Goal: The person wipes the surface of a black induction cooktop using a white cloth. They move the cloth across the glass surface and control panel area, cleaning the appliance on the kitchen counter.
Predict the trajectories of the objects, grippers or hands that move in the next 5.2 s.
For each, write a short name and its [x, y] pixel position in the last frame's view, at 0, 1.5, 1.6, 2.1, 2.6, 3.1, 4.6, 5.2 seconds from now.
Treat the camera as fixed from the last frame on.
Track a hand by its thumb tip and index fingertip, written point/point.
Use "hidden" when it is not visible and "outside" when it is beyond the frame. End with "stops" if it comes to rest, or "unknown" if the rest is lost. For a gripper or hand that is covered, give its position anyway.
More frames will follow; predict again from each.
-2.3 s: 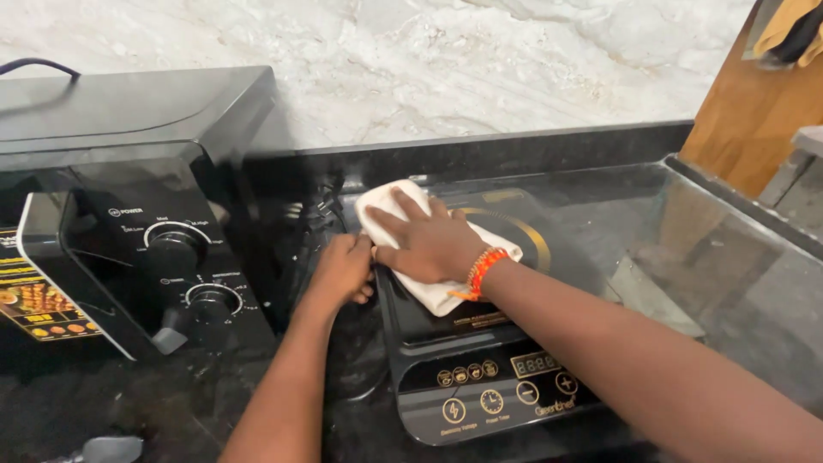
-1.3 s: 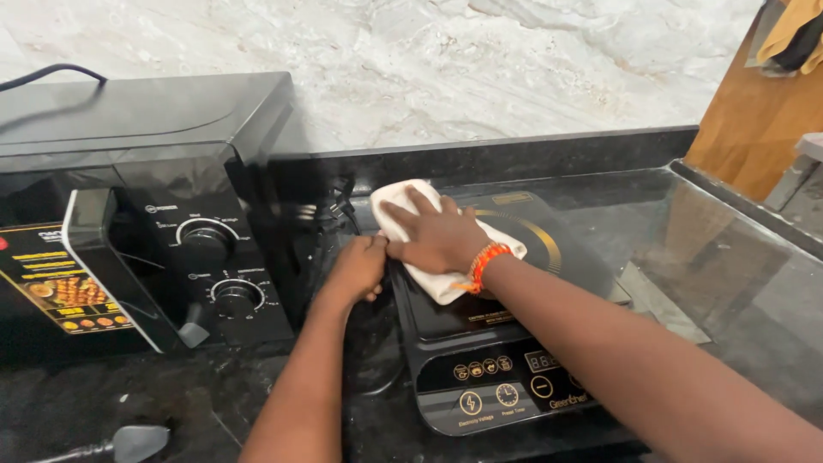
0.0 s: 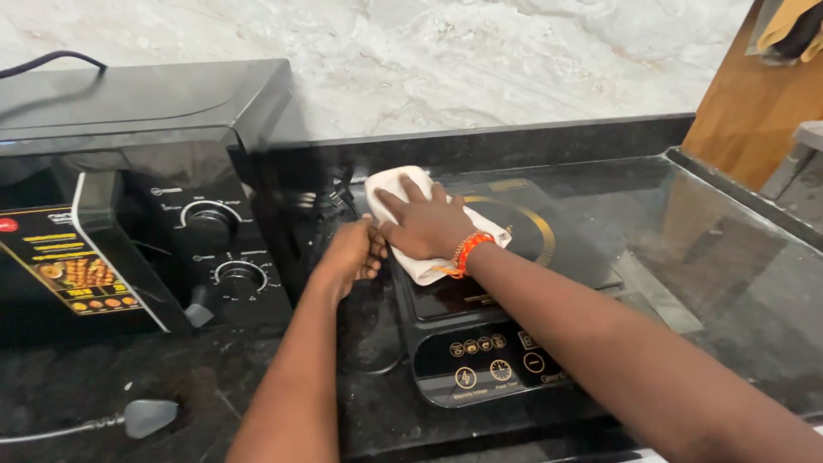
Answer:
white cloth: [424, 225] [514, 205] [514, 207] [433, 225] [500, 212] [484, 212] [446, 222] [534, 221]
black induction cooktop: [486, 286] [497, 281] [495, 282] [485, 288] [490, 287] [487, 291] [498, 289] [505, 286]
left hand: [368, 216]/[380, 243] [376, 218]/[377, 246] [377, 217]/[380, 245] [378, 213]/[378, 228] [383, 216]/[384, 241] [384, 215]/[382, 230] [391, 213]/[390, 228] [396, 211]/[392, 229]
right hand: [383, 227]/[377, 190] [476, 200]/[477, 169] [479, 202]/[477, 171] [387, 222]/[389, 188] [458, 206]/[454, 176] [437, 198]/[444, 173] [403, 219]/[404, 185] [487, 213]/[490, 181]

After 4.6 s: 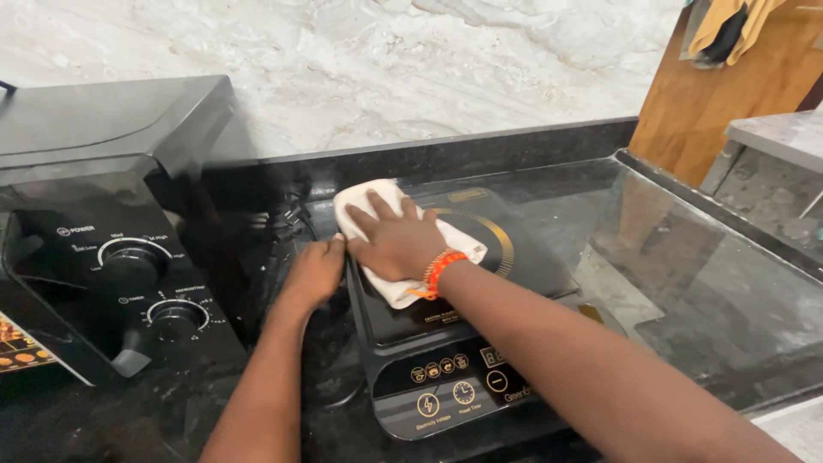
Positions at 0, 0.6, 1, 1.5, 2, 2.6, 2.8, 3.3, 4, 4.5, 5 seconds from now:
white cloth: [396, 242] [487, 235] [405, 257] [496, 232] [410, 272] [408, 257] [422, 282] [522, 273] [466, 290] [474, 293] [431, 327]
left hand: [339, 233]/[341, 248] [344, 231]/[343, 249] [342, 239]/[348, 251] [338, 232]/[341, 265] [342, 241]/[351, 251] [342, 238]/[349, 263] [341, 238]/[352, 262] [344, 230]/[348, 259] [343, 230]/[350, 263] [341, 231]/[347, 263] [340, 232]/[343, 258]
right hand: [349, 241]/[349, 203] [438, 230]/[440, 195] [354, 267]/[351, 219] [446, 228]/[447, 194] [347, 282]/[340, 235] [359, 270]/[346, 226] [369, 294]/[353, 246] [456, 283]/[458, 230] [418, 342]/[402, 266] [410, 322]/[414, 255] [356, 350]/[377, 275]

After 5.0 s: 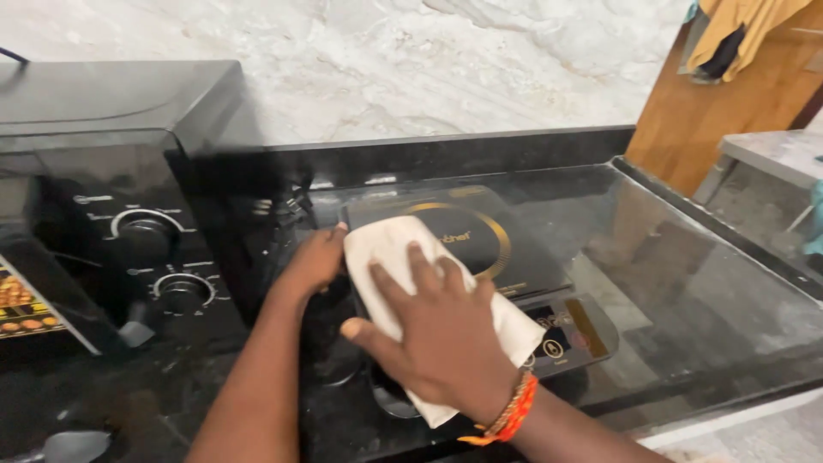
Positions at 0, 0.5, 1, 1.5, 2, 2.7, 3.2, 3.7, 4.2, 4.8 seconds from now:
white cloth: [431, 311] [512, 292] [449, 302] [509, 287] [501, 287] [440, 312] [452, 283] [450, 290] [430, 301] [424, 302]
right hand: [358, 329]/[381, 259] [445, 300]/[457, 239] [379, 313]/[393, 250] [449, 291]/[451, 233] [433, 289]/[449, 232] [451, 321]/[483, 265] [499, 260]/[499, 232] [390, 346]/[403, 256] [379, 324]/[396, 260] [370, 309]/[397, 249]

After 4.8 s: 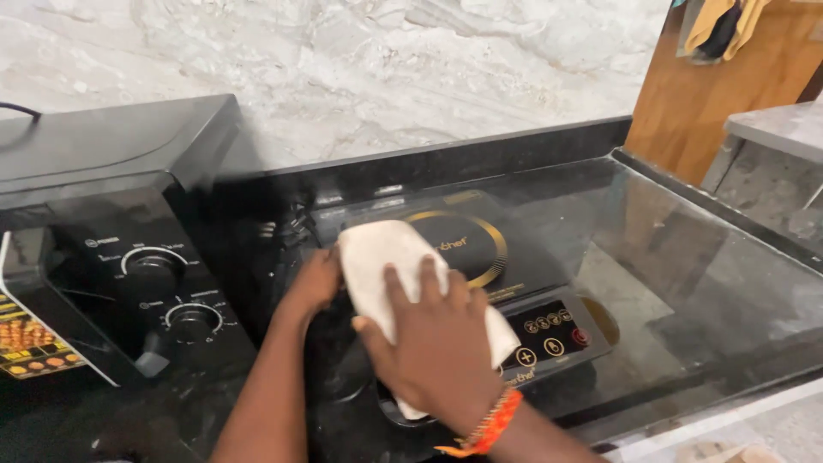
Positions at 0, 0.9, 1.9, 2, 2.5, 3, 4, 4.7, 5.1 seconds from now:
white cloth: [418, 313] [520, 274] [527, 268] [520, 258] [484, 227] [477, 220] [500, 230] [503, 242] [486, 230]
left hand: [343, 243]/[349, 271] [348, 235]/[349, 270] [344, 238]/[343, 263] [343, 237]/[343, 265] [342, 235]/[344, 260] [340, 233]/[345, 270] [343, 236]/[344, 255] stops
right hand: [365, 322]/[390, 262] [471, 278]/[486, 236] [493, 272]/[508, 228] [486, 264]/[499, 223] [452, 229]/[469, 197] [432, 228]/[462, 192] [456, 238]/[487, 200] [446, 252]/[485, 208] [445, 243]/[473, 198]

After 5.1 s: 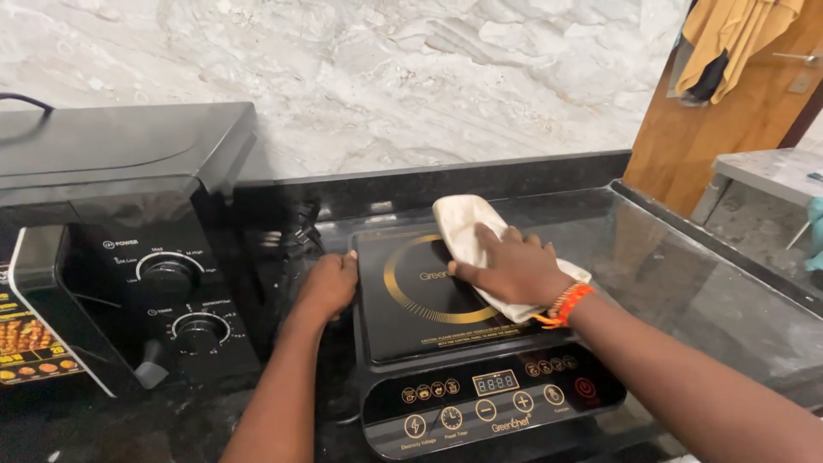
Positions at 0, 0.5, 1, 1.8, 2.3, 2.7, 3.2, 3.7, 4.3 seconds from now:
white cloth: [496, 258] [506, 278] [493, 276] [491, 276] [507, 275] [471, 285] [472, 287] [472, 282] [487, 281]
left hand: [354, 249]/[351, 277] [356, 250]/[353, 282] [357, 251]/[355, 284] [355, 252]/[355, 281] [358, 253]/[357, 283] [360, 251]/[349, 268] [391, 262]/[390, 237] [431, 300]/[425, 237] [406, 290]/[430, 256]
right hand: [457, 269]/[483, 226] [493, 267]/[523, 199] [504, 258]/[509, 204] [502, 330]/[496, 245] [495, 276]/[464, 235] [464, 273]/[423, 243] [484, 328]/[433, 253] [507, 309]/[434, 258] [539, 334]/[460, 290]

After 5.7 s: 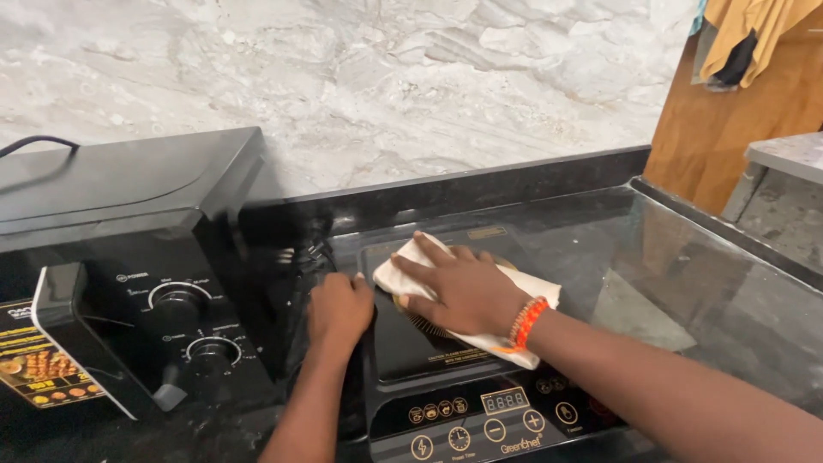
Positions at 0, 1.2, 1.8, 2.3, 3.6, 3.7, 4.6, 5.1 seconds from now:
white cloth: [465, 296] [420, 286] [468, 260] [500, 254] [527, 248] [509, 245] [525, 248] [529, 251]
left hand: [359, 275]/[355, 286] [361, 289]/[353, 290] [357, 274]/[356, 291] [359, 272]/[356, 284] [359, 272]/[368, 304] stops
right hand: [402, 306]/[394, 259] [355, 285]/[348, 260] [407, 247]/[406, 223] [432, 241]/[432, 217] [450, 233]/[454, 220] [433, 241]/[434, 226] [454, 230]/[453, 220] [456, 229]/[455, 219]

